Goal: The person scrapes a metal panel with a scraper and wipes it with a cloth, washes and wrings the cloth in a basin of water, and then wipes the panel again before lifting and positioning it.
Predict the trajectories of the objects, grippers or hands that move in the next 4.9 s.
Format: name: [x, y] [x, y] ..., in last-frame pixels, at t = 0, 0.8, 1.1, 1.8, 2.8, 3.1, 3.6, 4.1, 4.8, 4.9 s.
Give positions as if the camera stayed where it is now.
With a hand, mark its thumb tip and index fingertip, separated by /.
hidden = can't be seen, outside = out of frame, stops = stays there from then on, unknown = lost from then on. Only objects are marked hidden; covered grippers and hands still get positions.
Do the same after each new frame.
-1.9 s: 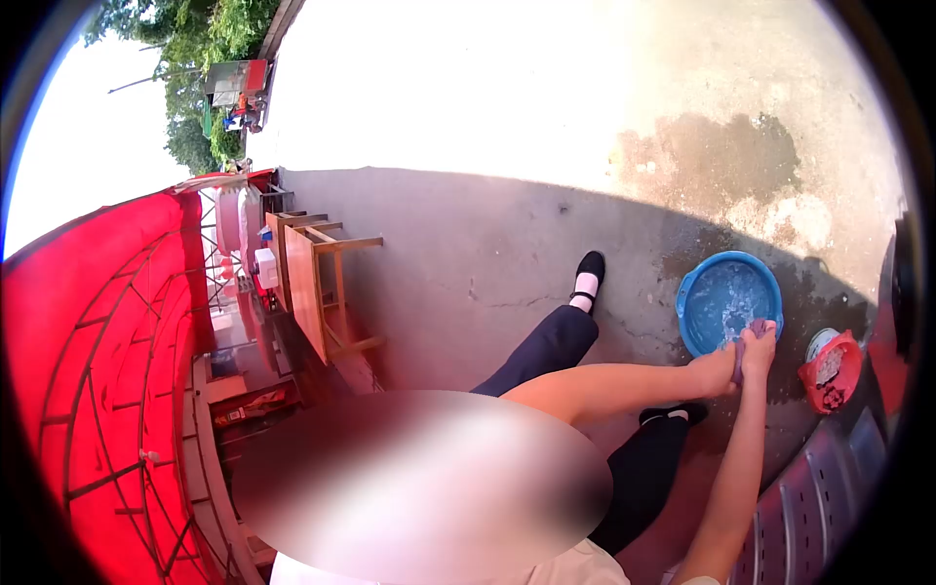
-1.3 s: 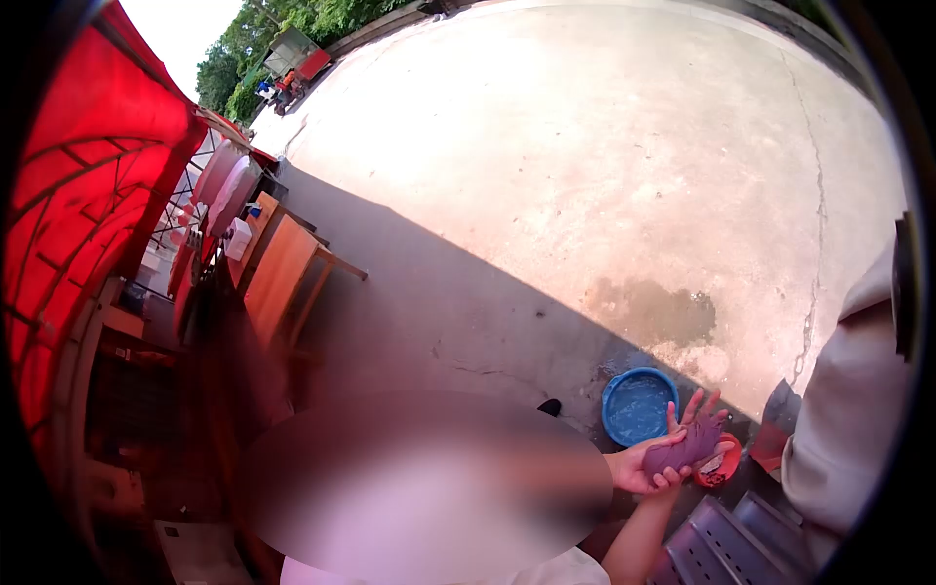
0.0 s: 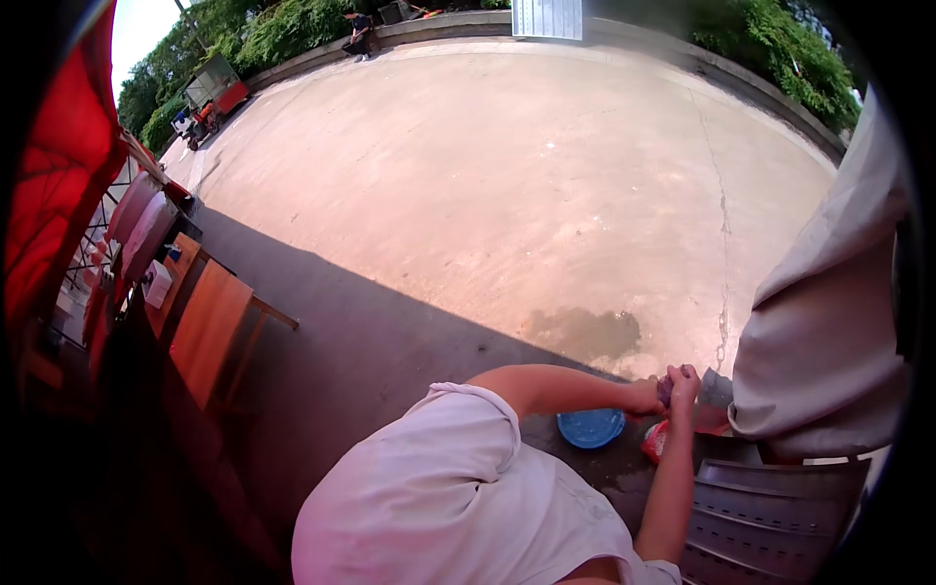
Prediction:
purple cloth: [665, 390] [696, 383] [686, 372] [695, 356] [695, 371] [686, 368] [690, 357] [674, 349] [671, 479] [663, 522]
left hand: [663, 412]/[653, 399] [697, 359]/[698, 390] [697, 361]/[693, 375] [687, 384]/[682, 371] [701, 342]/[700, 382] [688, 382]/[682, 389] [681, 387]/[670, 371] [677, 371]/[670, 353] [628, 378]/[633, 374] [614, 399]/[619, 389]
right hand: [670, 366]/[676, 374] [748, 374]/[727, 338] [718, 337]/[711, 342] [709, 319]/[705, 331] [728, 338]/[723, 336] [713, 323]/[703, 336] [707, 314]/[702, 331] [691, 306]/[685, 318] [710, 547]/[706, 525] [699, 538]/[695, 520]

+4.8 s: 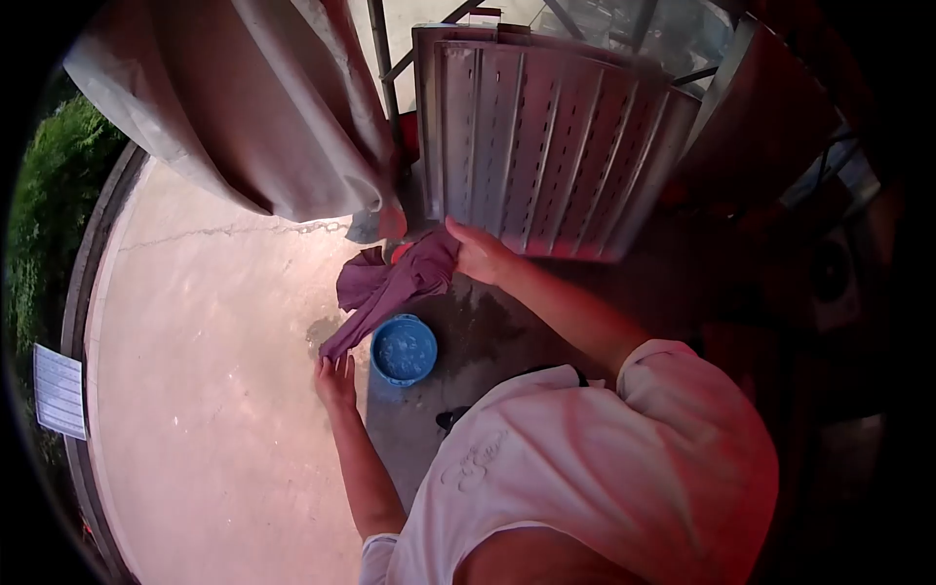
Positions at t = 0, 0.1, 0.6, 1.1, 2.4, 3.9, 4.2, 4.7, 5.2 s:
purple cloth: [395, 285] [430, 282] [504, 307] [575, 310] [616, 305] [592, 238] [603, 237] [586, 252] [575, 259]
left hand: [322, 355]/[321, 347] [343, 363]/[337, 358] [498, 311]/[479, 289] [573, 328]/[566, 303] [559, 350]/[557, 340] [573, 243]/[568, 244] [615, 248]/[606, 239] [602, 256]/[589, 254] [591, 290]/[585, 283]
right hand: [442, 217]/[422, 234] [439, 233]/[423, 245] [575, 376]/[551, 359] [607, 314]/[583, 300] [645, 283]/[644, 279] [607, 226]/[604, 235] [611, 236]/[603, 240] [592, 247]/[587, 251] [578, 249]/[577, 250]

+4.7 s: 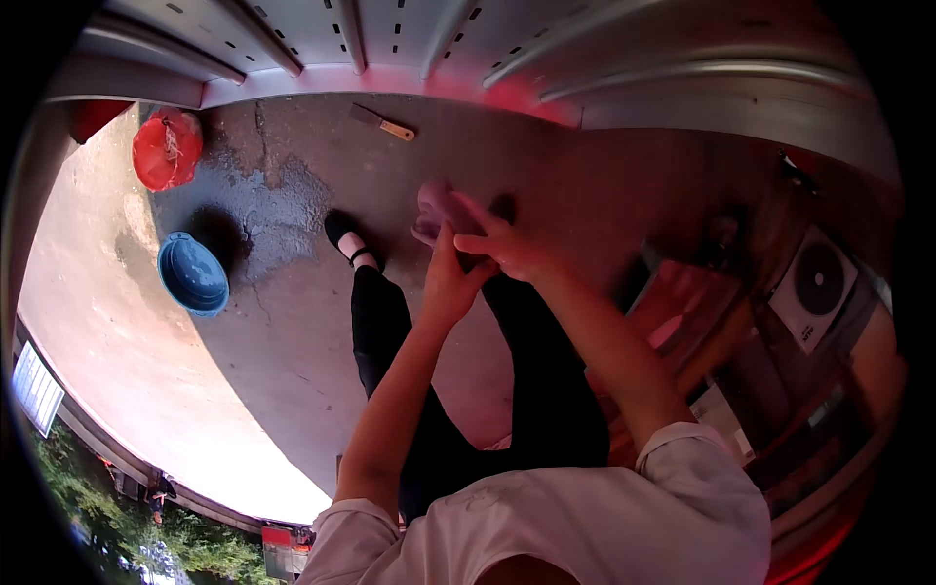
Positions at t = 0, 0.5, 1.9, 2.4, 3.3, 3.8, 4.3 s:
purple cloth: [446, 219] [469, 115] [475, 112] [446, 76] [449, 127] [390, 84] [379, 88]
left hand: [485, 262]/[459, 220] [452, 265]/[448, 236] [450, 248]/[450, 220] [445, 246]/[446, 218] [434, 245]/[435, 217] [435, 239]/[435, 210] [429, 240]/[429, 211]
right hand: [465, 226]/[460, 197] [481, 94]/[481, 95] [466, 102]/[479, 86] [438, 96]/[441, 79] [443, 114]/[443, 95] [396, 94]/[397, 74] [380, 92]/[378, 74]

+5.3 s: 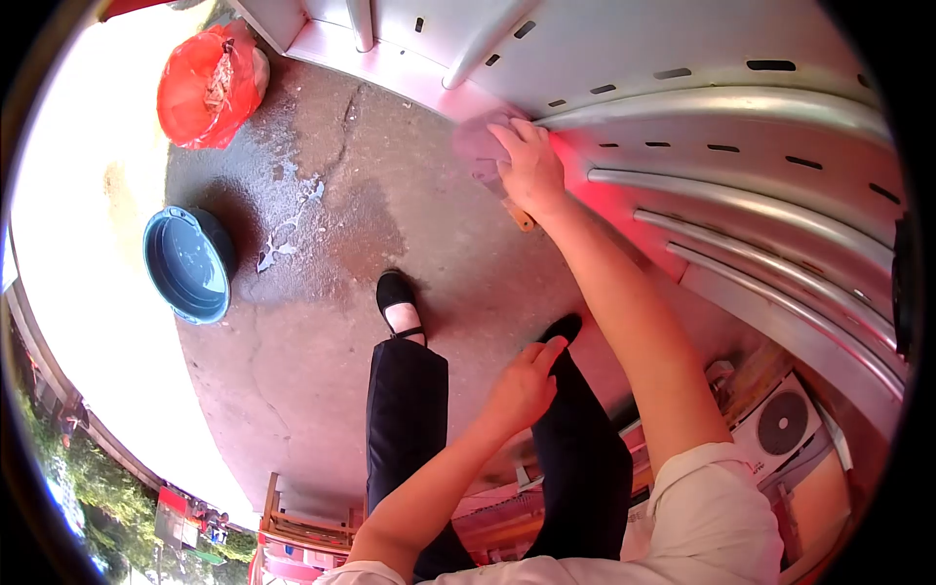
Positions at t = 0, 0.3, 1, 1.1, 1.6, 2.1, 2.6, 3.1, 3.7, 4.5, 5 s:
purple cloth: [484, 146] [494, 138] [499, 146] [495, 145] [493, 143] [494, 141] [498, 146] [512, 169] [507, 163] [501, 165] [500, 167]
left hand: [551, 378]/[558, 346] [504, 328]/[513, 289] [423, 152]/[423, 121] [400, 110]/[394, 89] [404, 55]/[388, 52] [397, 54]/[388, 57] [151, 119]/[161, 126] [97, 170]/[105, 169] [128, 194]/[135, 181] [207, 163]/[216, 155] [195, 192]/[209, 191]
right hand: [503, 165]/[490, 134] [507, 162]/[496, 131] [510, 164]/[502, 142] [507, 166]/[500, 140] [502, 170]/[498, 135] [504, 169]/[498, 135] [511, 173]/[499, 143] [519, 189]/[506, 164] stops

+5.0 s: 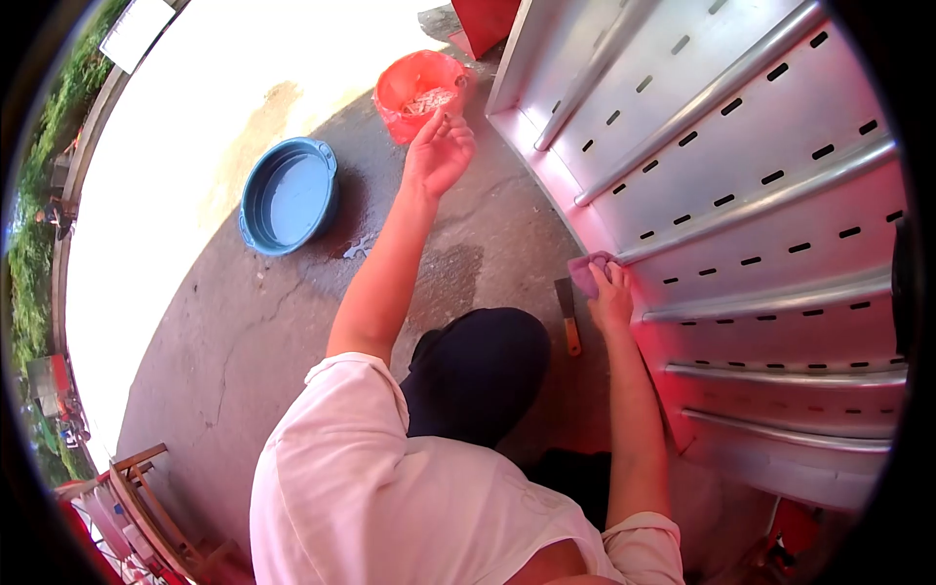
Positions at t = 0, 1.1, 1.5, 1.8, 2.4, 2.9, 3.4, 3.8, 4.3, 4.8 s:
purple cloth: [589, 272] [593, 272] [591, 272] [592, 271] [597, 272] [590, 269] [580, 234] [581, 233] [580, 232] [588, 256]
left hand: [433, 111]/[443, 118] [316, 163]/[325, 157] [372, 42]/outside [363, 51]/outside [566, 189]/[601, 172] [493, 158]/[504, 147] [327, 166]/[336, 157] [199, 227]/[199, 218] [209, 223]/[219, 210] [301, 182]/[305, 168]
right hand: [597, 299]/[593, 266] [597, 299]/[593, 267] [598, 295]/[592, 267] [597, 296]/[592, 267] [597, 295]/[593, 268] [597, 296]/[592, 268] [581, 259]/[587, 223] [587, 260]/[592, 226] [580, 258]/[589, 225] [595, 280]/[596, 256]

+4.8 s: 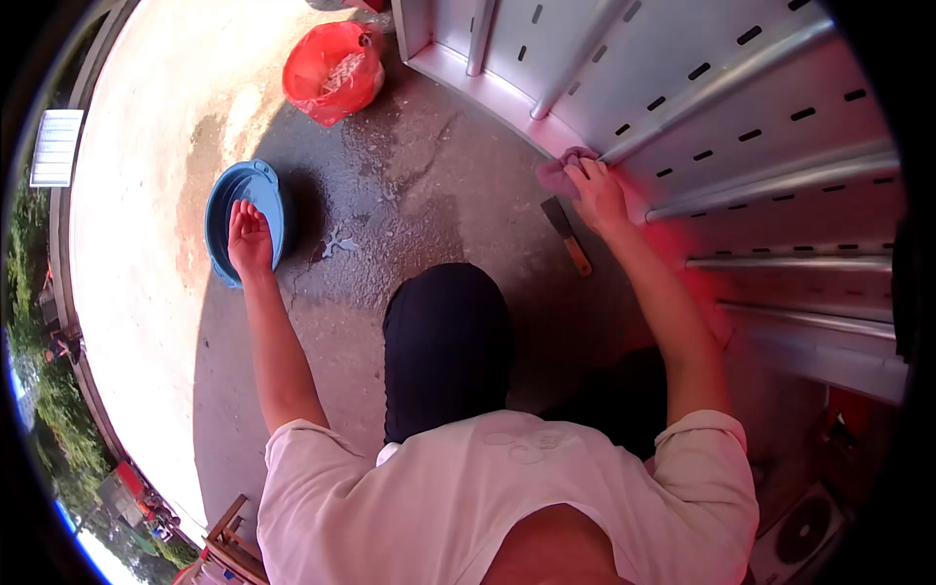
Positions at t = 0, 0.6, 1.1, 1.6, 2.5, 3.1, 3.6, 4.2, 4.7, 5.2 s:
purple cloth: [565, 171] [617, 207] [621, 206] [671, 272] [704, 340] [683, 368] [671, 366] [662, 339] [659, 335] [712, 339]
left hand: [243, 214]/[242, 198] [555, 173]/[585, 151] [479, 196]/[481, 194] [513, 172]/[511, 179] [683, 304]/[675, 303] [705, 332]/[699, 342] [701, 334]/[687, 348] [694, 293]/[686, 315] [691, 287]/[686, 309] [742, 302]/[735, 305]
right hand: [581, 194]/[573, 169] [620, 230]/[624, 198] [625, 219]/[624, 201] [673, 285]/[672, 261] [700, 353]/[708, 335] [713, 352]/[714, 344] [710, 367]/[707, 365] [686, 412]/[683, 413] [683, 419]/[681, 418] [697, 382]/[693, 380]

